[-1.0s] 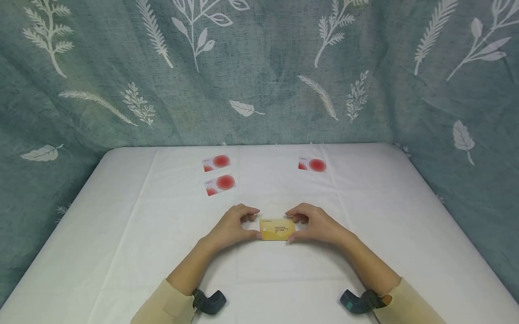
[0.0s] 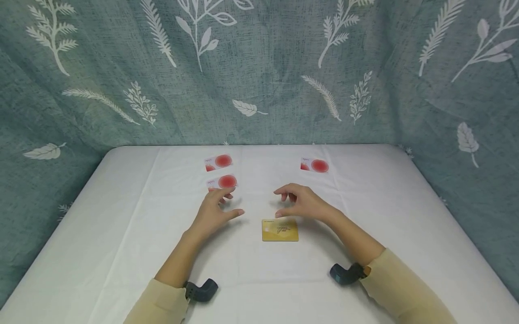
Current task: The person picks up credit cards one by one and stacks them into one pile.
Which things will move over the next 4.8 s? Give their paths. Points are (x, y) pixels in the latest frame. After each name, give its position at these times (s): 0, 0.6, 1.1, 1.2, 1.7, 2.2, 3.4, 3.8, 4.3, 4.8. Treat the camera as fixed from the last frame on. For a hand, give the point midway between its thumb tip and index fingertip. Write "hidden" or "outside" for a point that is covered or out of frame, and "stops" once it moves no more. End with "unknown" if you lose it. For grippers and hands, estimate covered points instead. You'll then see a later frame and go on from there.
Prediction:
left hand: (245, 199) (227, 187) (211, 182) (211, 182) (213, 184) (216, 186) stops
right hand: (282, 203) (268, 190) (256, 182) (254, 181) (247, 180) (242, 180) stops

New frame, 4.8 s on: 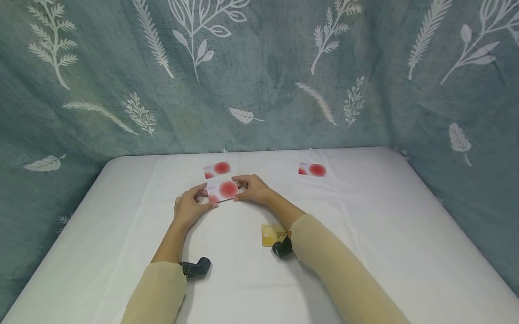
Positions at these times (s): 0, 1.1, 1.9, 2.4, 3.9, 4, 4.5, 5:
white card with red circle: (223, 191) (225, 197) (230, 201) (232, 202) (256, 208) (259, 208) (270, 212) (276, 217)
left hand: (219, 192) (222, 198) (227, 202) (228, 203) (251, 208) (253, 209) (262, 213) (269, 218)
right hand: (240, 187) (242, 195) (249, 199) (251, 200) (276, 207) (278, 208) (288, 211) (295, 216)

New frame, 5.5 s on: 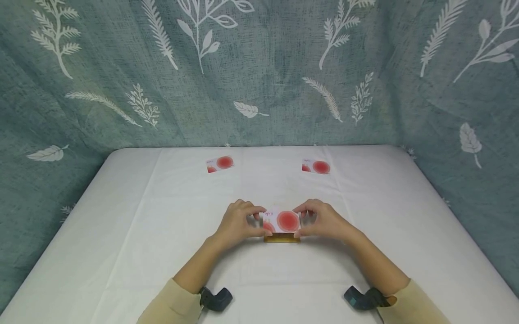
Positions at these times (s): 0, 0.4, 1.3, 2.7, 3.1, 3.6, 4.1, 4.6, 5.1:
white card with red circle: (281, 221) (281, 224) (281, 230) stops
left hand: (274, 221) (273, 224) (273, 230) (274, 231) (274, 231) (274, 231) (273, 229) (273, 220) (275, 209)
right hand: (299, 221) (298, 224) (298, 231) (299, 232) (299, 231) (299, 232) (299, 227) (302, 216) (309, 201)

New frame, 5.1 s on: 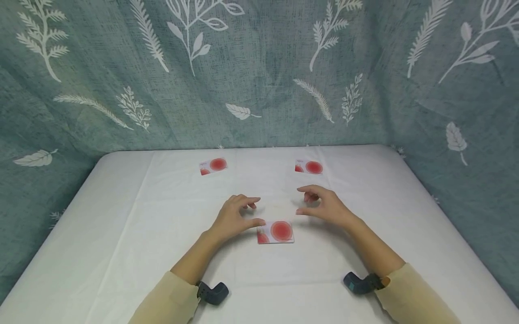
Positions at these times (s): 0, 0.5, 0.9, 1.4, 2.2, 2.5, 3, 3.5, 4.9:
white card with red circle: (309, 167) (309, 167) (309, 167) (309, 167) (310, 168) (310, 168) (309, 169) (309, 173) (305, 181)
left hand: (268, 210) (277, 194) (290, 182) (302, 175) (311, 176) (308, 174) (306, 178) (305, 183) (298, 181)
right hand: (302, 201) (307, 188) (313, 180) (320, 176) (322, 177) (321, 179) stops

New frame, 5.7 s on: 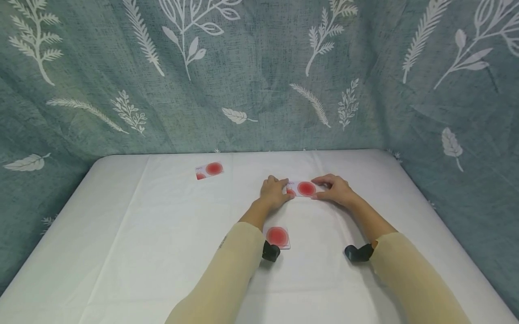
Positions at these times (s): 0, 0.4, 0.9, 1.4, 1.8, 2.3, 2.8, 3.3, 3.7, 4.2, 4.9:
white card with red circle: (302, 189) (301, 188) (300, 188) (297, 188) (292, 191) (286, 191) (277, 194) (268, 194) (264, 197) (264, 204) (269, 219)
left hand: (295, 186) (295, 186) (293, 186) (292, 187) (287, 189) (281, 190) (273, 193) (264, 194) (259, 197) (257, 204) (262, 218)
right hand: (317, 187) (316, 188) (314, 187) (311, 189) (307, 191) (301, 192) (294, 194) (285, 195) (282, 198) (283, 205) (288, 219)

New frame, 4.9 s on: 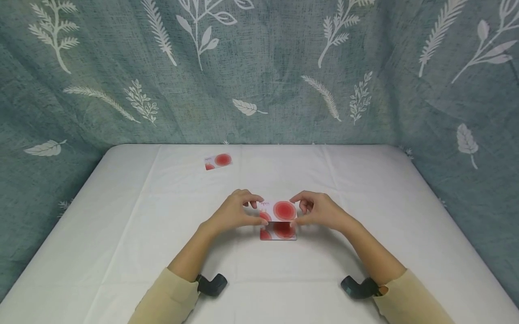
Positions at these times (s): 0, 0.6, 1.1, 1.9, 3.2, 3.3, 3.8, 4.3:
white card with red circle: (277, 212) (277, 220) (278, 224) (277, 228) stops
left hand: (271, 210) (271, 219) (271, 225) (271, 228) (272, 228) (272, 228) (267, 217) (252, 199)
right hand: (296, 212) (295, 221) (295, 224) (295, 229) (296, 230) (296, 230) (294, 221) (285, 202)

